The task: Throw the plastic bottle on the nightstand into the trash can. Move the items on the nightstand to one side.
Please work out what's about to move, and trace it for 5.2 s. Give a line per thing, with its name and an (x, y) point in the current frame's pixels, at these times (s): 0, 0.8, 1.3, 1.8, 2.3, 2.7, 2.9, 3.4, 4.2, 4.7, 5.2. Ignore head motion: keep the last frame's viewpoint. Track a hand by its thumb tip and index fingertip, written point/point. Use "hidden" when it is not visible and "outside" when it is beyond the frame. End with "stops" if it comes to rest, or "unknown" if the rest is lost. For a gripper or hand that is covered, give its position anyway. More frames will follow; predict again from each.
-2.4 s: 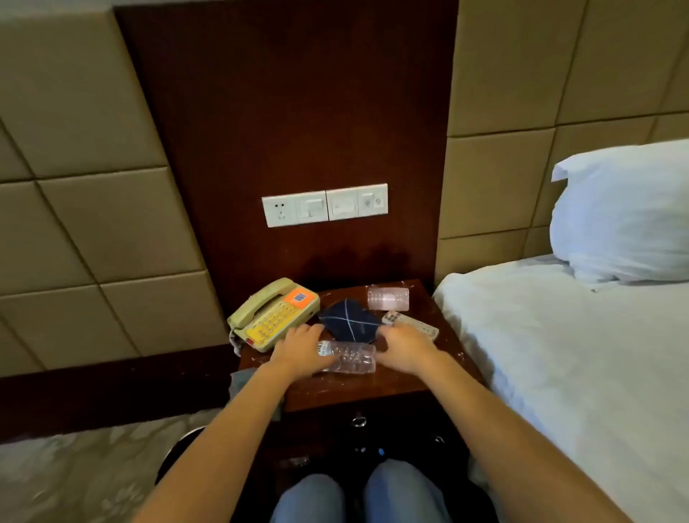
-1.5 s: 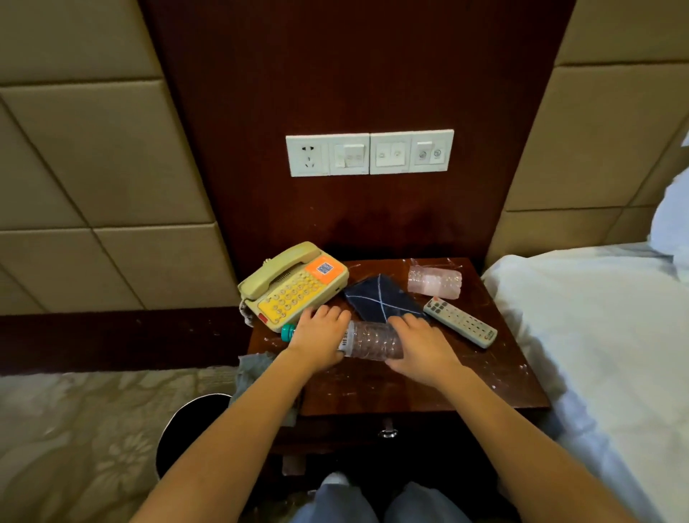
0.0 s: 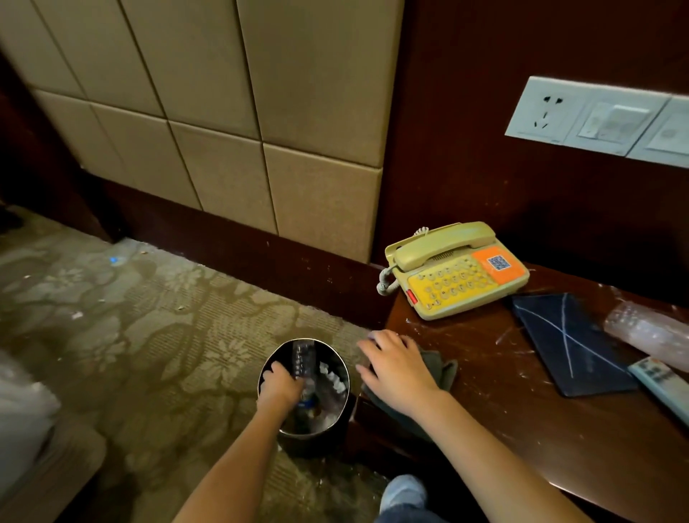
clear plastic bottle with green cap: (305, 380) hidden hidden hidden hidden (297, 404) (297, 404) (297, 404) hidden hidden hidden
translucent pinkish plastic cup: (651, 333) (651, 333) (664, 338) (682, 338) (465, 335) (329, 362) (305, 369) (330, 402) hidden hidden hidden
left hand: (301, 378)/(277, 369) (547, 344)/(540, 304) (636, 333)/(654, 296) (635, 336)/(652, 296) (433, 339)/(430, 292) (312, 375)/(306, 338) (303, 384)/(288, 357) (313, 337)/(304, 316) (431, 244)/(399, 231) (434, 249)/(399, 240) (438, 251)/(393, 253)
right hand: (356, 361)/(355, 336) (612, 346)/(613, 310) (676, 358)/outside (686, 356)/outside (469, 350)/(475, 297) (355, 366)/(351, 330) (352, 366)/(353, 346) (380, 343)/(376, 329) (465, 289)/(511, 267) (457, 295)/(511, 267) (463, 284)/(507, 259)

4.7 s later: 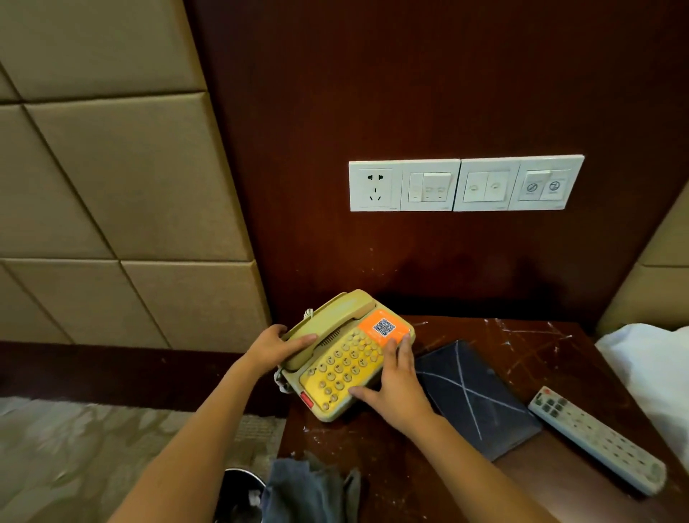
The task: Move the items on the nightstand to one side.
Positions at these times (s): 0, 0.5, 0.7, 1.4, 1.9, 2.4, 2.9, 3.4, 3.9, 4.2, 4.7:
yellow corded telephone: (344, 353) (343, 350) (343, 350) (342, 344) (341, 338) stops
gray remote control: (596, 439) (596, 439) (596, 439) (596, 439) (596, 439) (596, 439) (595, 436) (523, 387) (494, 393) (489, 395) (457, 382)
left hand: (317, 336)/(287, 329) (315, 341)/(284, 346) (317, 346)/(284, 347) (329, 356)/(301, 366) (319, 351)/(297, 347) (320, 346)/(280, 333) (454, 401)/(439, 391) (444, 382)/(433, 380) (439, 398)/(428, 388) (439, 397)/(430, 382) (435, 359)/(433, 360)
right hand: (349, 382)/(397, 332) (355, 366)/(392, 324) (338, 392)/(381, 335) (372, 398)/(375, 337) (365, 382)/(371, 337) (373, 376)/(380, 335) (554, 423)/(556, 378) (498, 393)/(500, 348) (484, 393)/(508, 375) (484, 399)/(504, 391) (459, 363)/(468, 362)

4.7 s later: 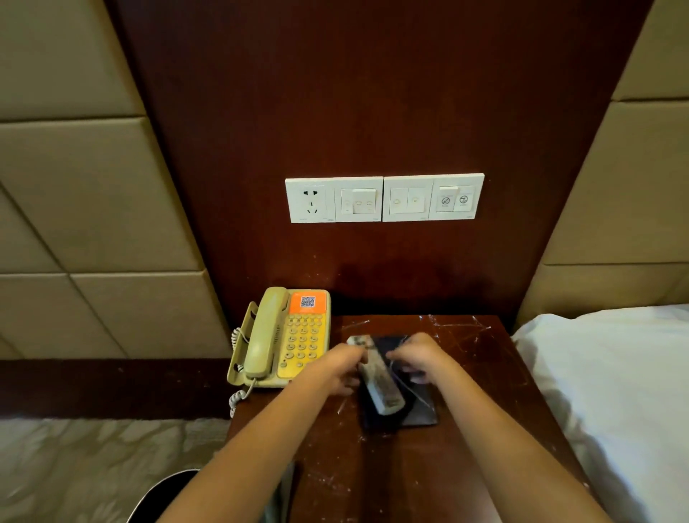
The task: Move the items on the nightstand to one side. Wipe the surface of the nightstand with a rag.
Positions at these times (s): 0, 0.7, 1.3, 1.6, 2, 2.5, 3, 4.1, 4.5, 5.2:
dark blue pad with white X mark: (396, 382) (386, 386) (311, 322) (288, 326) stops
gray remote control: (376, 374) (364, 376) (292, 312) (272, 314) stops
gray rag: (280, 496) (280, 496) (280, 496) (280, 496) (280, 496) (280, 496) (280, 496) outside (205, 516) outside
left hand: (363, 355)/(364, 356) (362, 376)/(359, 372) (290, 313)/(285, 312) (271, 313)/(262, 309) (275, 311)/(257, 304) (270, 317)/(259, 321) (254, 415)/(248, 409) (266, 497)/(269, 446) (262, 453)/(263, 413) (261, 462)/(262, 420)
right hand: (386, 358)/(395, 356) (415, 373)/(419, 368) (343, 319)/(342, 324) (316, 327)/(314, 330) (320, 332)/(321, 321) (320, 335)/(324, 333) (287, 410)/(293, 409) outside/(268, 467) (267, 477)/(270, 430) (271, 499)/(271, 432)

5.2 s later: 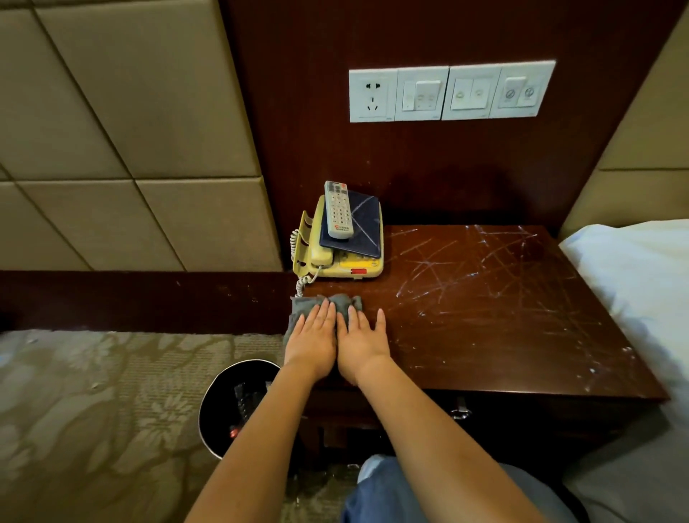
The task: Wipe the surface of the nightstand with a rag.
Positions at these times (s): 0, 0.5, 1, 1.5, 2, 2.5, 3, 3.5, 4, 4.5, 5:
gray rag: (325, 320) (325, 364) (321, 323) (319, 303) (316, 365) (323, 331) (325, 296) (324, 337) (354, 356) (362, 299) (366, 304)
left hand: (333, 328)/(331, 298) (336, 393)/(334, 343) (331, 339)/(330, 301) (328, 310)/(323, 284) (323, 395)/(323, 349) (324, 345)/(324, 315) (325, 301)/(324, 280) (328, 356)/(322, 323) (365, 381)/(361, 343) (373, 311)/(367, 286) (377, 319)/(373, 293)
right hand: (345, 353)/(341, 306) (349, 412)/(344, 358) (342, 347)/(338, 308) (336, 323)/(331, 289) (340, 400)/(335, 356) (331, 349)/(330, 318) (329, 303)/(329, 280) (335, 361)/(333, 330) (376, 387)/(369, 349) (376, 316)/(374, 290) (382, 325)/(380, 296)

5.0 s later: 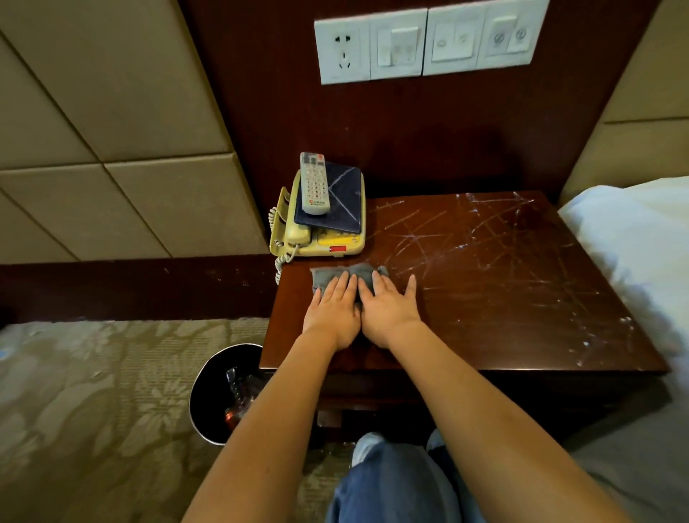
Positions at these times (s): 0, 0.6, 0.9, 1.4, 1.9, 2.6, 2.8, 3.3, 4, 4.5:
gray rag: (349, 284) (365, 350) (367, 327) (382, 261) (390, 289) (419, 331) (424, 302) (424, 243) (457, 314) (474, 337)
left hand: (357, 298)/(353, 272) (372, 375)/(369, 332) (375, 344)/(373, 310) (386, 274)/(383, 250) (398, 308)/(394, 278) (427, 359)/(424, 318) (432, 322)/(429, 288) (433, 256)/(427, 234) (474, 337)/(461, 303) (484, 357)/(480, 320)
right hand: (362, 304)/(360, 274) (389, 392)/(378, 339) (389, 361)/(379, 316) (394, 282)/(390, 253) (407, 320)/(402, 281) (443, 382)/(434, 319) (440, 333)/(437, 289) (439, 261)/(435, 236) (478, 344)/(471, 306) (497, 363)/(487, 325)

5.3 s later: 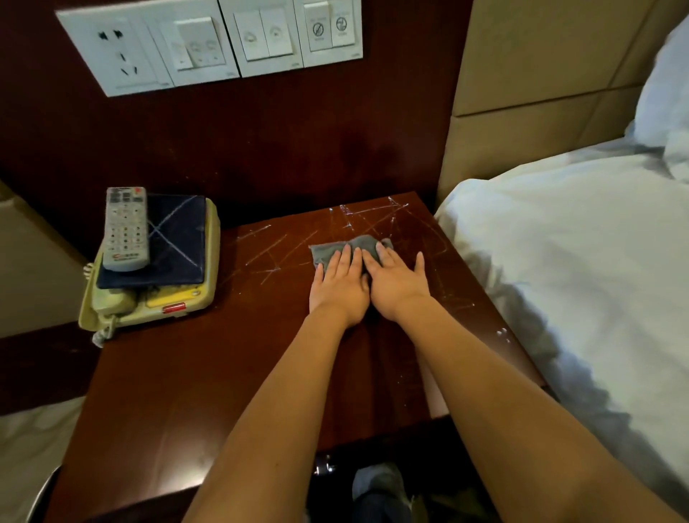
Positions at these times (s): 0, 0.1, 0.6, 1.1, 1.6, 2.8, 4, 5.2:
gray rag: (351, 257) (353, 261) (395, 353) (407, 354) (401, 260) (457, 370) (437, 266) (436, 298)
left hand: (363, 270)/(356, 245) (365, 276)/(357, 249) (419, 382)/(401, 335) (434, 381)/(416, 335) (418, 273)/(407, 246) (487, 407)/(468, 353) (466, 283)/(451, 252) (460, 326)/(448, 288)
right hand: (369, 273)/(364, 246) (371, 280)/(366, 250) (423, 393)/(413, 335) (438, 385)/(426, 335) (421, 279)/(414, 248) (481, 405)/(471, 353) (462, 283)/(455, 253) (456, 323)/(452, 284)

